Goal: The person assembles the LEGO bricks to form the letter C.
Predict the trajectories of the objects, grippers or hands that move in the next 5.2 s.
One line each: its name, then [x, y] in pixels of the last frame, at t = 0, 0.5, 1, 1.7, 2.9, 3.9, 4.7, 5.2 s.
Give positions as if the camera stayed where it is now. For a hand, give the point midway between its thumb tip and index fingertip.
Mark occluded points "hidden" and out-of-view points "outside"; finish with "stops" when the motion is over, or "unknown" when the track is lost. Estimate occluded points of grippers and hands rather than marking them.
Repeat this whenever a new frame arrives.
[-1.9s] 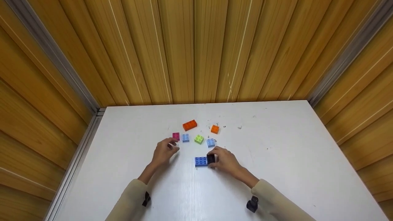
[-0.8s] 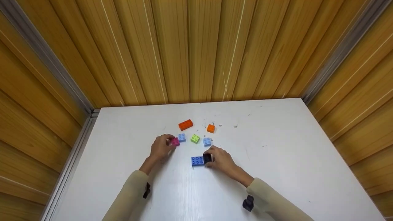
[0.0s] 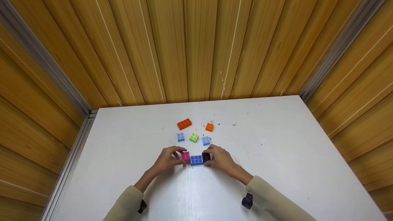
light blue square LEGO brick: [181, 137] [181, 137] [181, 137] [181, 137] [181, 137] [181, 140] [187, 147] [189, 151]
left hand: [189, 157] [194, 161] [194, 161] [195, 161] [182, 138] [184, 142] [192, 149] [193, 153]

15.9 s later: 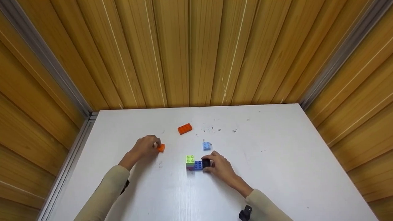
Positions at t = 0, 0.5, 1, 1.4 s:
orange square LEGO brick: [161, 148] [157, 148] [164, 145] [177, 147]
left hand: [163, 149] [161, 150] [170, 148] [182, 150]

